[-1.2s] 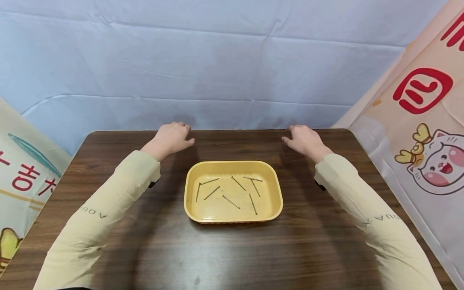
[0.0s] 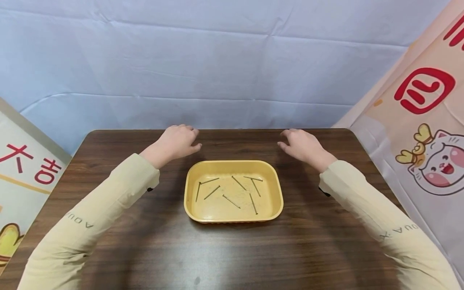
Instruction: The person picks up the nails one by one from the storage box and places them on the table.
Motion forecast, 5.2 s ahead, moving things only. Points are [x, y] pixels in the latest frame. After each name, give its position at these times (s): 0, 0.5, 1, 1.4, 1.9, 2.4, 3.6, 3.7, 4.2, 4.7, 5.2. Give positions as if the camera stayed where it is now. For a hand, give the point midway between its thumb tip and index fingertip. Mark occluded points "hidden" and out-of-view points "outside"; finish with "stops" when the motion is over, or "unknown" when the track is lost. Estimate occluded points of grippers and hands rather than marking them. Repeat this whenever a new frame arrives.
left hand: [204, 142] [204, 144] [206, 148] [210, 151] [212, 156] [215, 162] [225, 164] [225, 163] [230, 161] [234, 160] [237, 162]
right hand: [286, 139] [284, 141] [286, 143] [285, 147] [283, 151] [280, 155] [275, 165] [274, 165] [273, 168] stops

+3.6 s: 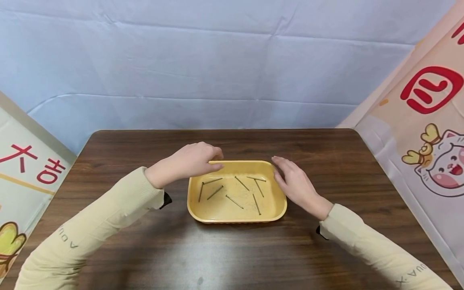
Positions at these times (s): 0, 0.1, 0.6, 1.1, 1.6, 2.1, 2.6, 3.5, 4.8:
left hand: [228, 164] [229, 163] [233, 161] [237, 160] [240, 162] [243, 164] [247, 172] [250, 180] [248, 189]

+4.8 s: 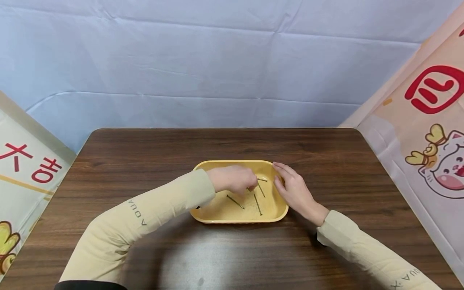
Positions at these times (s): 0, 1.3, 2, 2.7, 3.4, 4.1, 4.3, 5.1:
dark metal nail: [236, 202] [236, 202] [242, 208] [247, 202] [253, 197] [260, 198] [261, 198] [263, 193]
left hand: [250, 190] [247, 201] [245, 201] [247, 202] [251, 195] [257, 198] [258, 196] [262, 189]

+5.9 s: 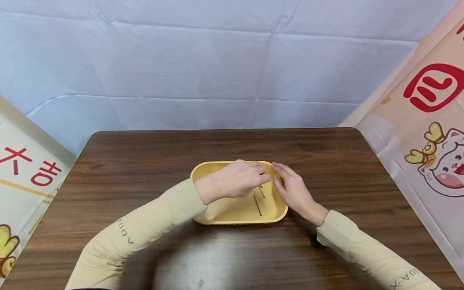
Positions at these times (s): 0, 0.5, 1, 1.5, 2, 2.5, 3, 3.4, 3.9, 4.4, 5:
left hand: [261, 179] [258, 174] [254, 167] [250, 163] [245, 158] [236, 153] [225, 149] [216, 147] [211, 146] [204, 145] [196, 144]

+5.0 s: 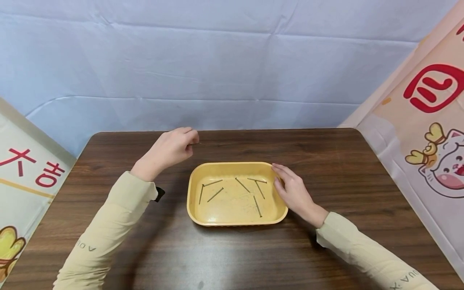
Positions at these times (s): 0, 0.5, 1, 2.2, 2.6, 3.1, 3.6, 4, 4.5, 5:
dark metal nail: hidden [189, 142] [185, 144] [181, 146] [179, 149] [177, 154] [174, 158] [173, 161] [173, 164] [171, 165]
left hand: [196, 145] [190, 145] [188, 146] [184, 149] [183, 152] [181, 155] [179, 158] stops

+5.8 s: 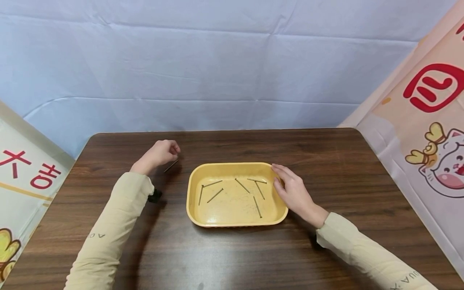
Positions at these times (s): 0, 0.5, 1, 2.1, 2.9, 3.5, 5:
left hand: [183, 154] [186, 152] [192, 151] [201, 152] [209, 153] [216, 154] [233, 160]

